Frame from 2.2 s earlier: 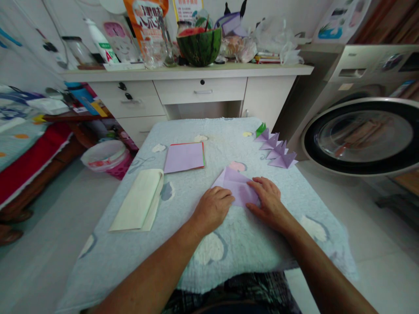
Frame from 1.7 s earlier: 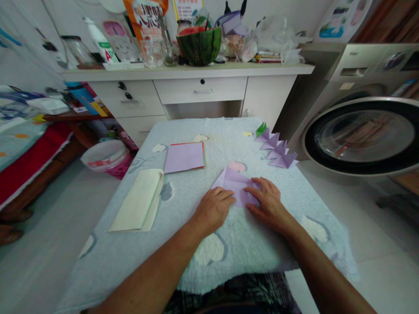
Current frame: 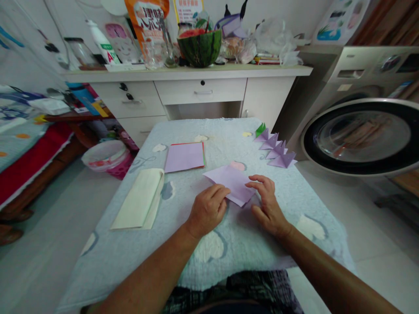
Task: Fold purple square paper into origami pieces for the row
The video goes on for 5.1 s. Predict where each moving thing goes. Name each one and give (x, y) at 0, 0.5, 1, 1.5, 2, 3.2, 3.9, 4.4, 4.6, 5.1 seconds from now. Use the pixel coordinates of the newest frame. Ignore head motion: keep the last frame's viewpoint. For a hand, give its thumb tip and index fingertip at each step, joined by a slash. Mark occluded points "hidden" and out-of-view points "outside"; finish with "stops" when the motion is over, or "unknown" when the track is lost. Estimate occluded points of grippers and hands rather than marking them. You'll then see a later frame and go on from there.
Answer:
left hand: (223, 198)/(232, 194) (216, 199)/(223, 197) (218, 199)/(224, 197) (212, 197)/(216, 198) (208, 197)/(211, 200) (218, 203)/(214, 201) (217, 197)/(215, 200) (217, 197)/(214, 200) (217, 199)/(215, 200) (218, 202)/(217, 201)
right hand: (254, 205)/(246, 188) (254, 195)/(244, 187) (241, 201)/(235, 202) (242, 208)/(233, 205) (239, 207)/(240, 212) (241, 196)/(242, 193) (247, 194)/(246, 184) (255, 185)/(256, 174) (255, 185)/(254, 174) (250, 190)/(250, 179)

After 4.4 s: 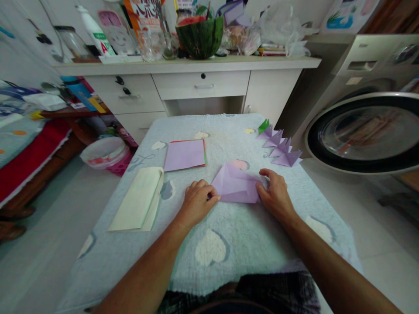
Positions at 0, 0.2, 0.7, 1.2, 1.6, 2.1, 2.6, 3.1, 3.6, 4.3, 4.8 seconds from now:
creased purple origami paper: (234, 184) (235, 185) (236, 187) (236, 193) (236, 187) stops
left hand: (219, 197)/(216, 200) (219, 199)/(216, 200) (219, 202)/(218, 201) (221, 203)/(218, 203) (221, 201)/(218, 203) (220, 200)/(218, 201) (217, 196)/(215, 199) (216, 194)/(213, 198) (216, 194)/(213, 198) (238, 213)/(244, 205) (236, 213)/(244, 205)
right hand: (259, 184)/(259, 173) (258, 185)/(257, 173) (253, 189)/(253, 178) (255, 189)/(253, 188) (258, 187)/(255, 184) (244, 199)/(248, 202) (245, 194)/(250, 199) (246, 193)/(249, 198) (247, 193)/(250, 197) (248, 193)/(250, 190) (249, 192)/(250, 187)

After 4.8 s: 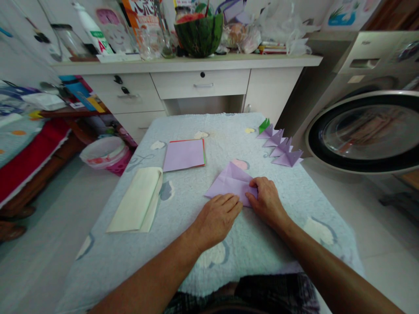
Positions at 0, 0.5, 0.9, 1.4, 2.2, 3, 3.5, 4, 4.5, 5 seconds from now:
left hand: (235, 213)/(244, 205) (235, 213)/(242, 206) (236, 212)/(242, 205) (234, 216)/(238, 203) (214, 223)/(212, 198) (206, 198)/(207, 195) (206, 196)/(208, 196) (205, 194)/(207, 196) (203, 194)/(206, 196) (200, 197)/(206, 195)
right hand: (249, 192)/(250, 188) (248, 192)/(243, 190) (245, 199)/(242, 203) (244, 206)/(239, 205) (230, 215)/(229, 202) (224, 206)/(223, 199) (230, 193)/(230, 193) stops

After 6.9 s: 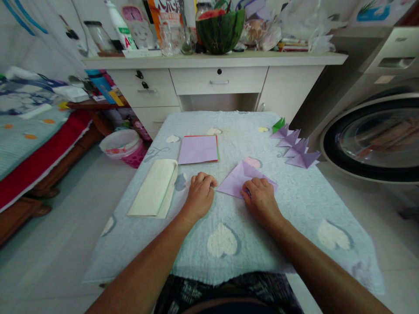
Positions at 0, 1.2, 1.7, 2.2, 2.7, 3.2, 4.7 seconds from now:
left hand: (209, 190)/(216, 188) (216, 190)/(219, 188) (208, 188)/(217, 186) (242, 222)/(238, 201) (239, 222)/(236, 199) (238, 222)/(235, 199) (235, 224)/(230, 198)

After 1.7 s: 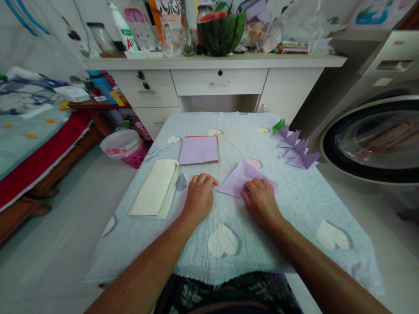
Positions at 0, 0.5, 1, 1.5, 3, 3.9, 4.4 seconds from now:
left hand: (209, 189)/(218, 186) (242, 222)/(239, 201) (240, 222)/(237, 199) (238, 222)/(235, 199) (236, 224)/(231, 198) (242, 223)/(238, 198) (249, 223)/(240, 195)
right hand: (243, 191)/(244, 192) (243, 192)/(244, 191) (243, 191)/(244, 191) (244, 191)/(245, 191) (243, 191)/(244, 191) (244, 191)/(244, 190) (257, 188)/(256, 179)

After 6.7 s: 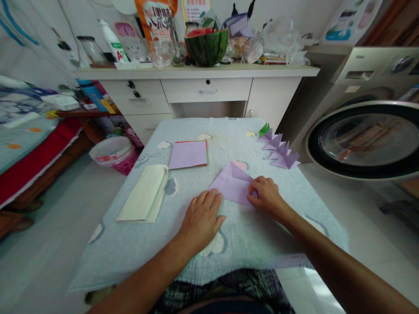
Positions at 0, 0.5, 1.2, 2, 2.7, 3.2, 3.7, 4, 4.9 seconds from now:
creased purple origami paper: (234, 185) (230, 183) (219, 189) stops
left hand: (221, 214)/(223, 196) (219, 197)/(222, 199) (224, 214)/(228, 212) (214, 210)/(216, 210) (217, 208)/(220, 208) (215, 204)/(215, 205) (212, 202)/(210, 205) (210, 199)/(206, 206) (207, 196)/(205, 201)
right hand: (250, 195)/(250, 194) (255, 192)/(250, 196) (249, 205)/(238, 194) (247, 205)/(244, 207) (242, 206)/(238, 209) (246, 205)/(242, 206) (244, 203)/(242, 206) stops

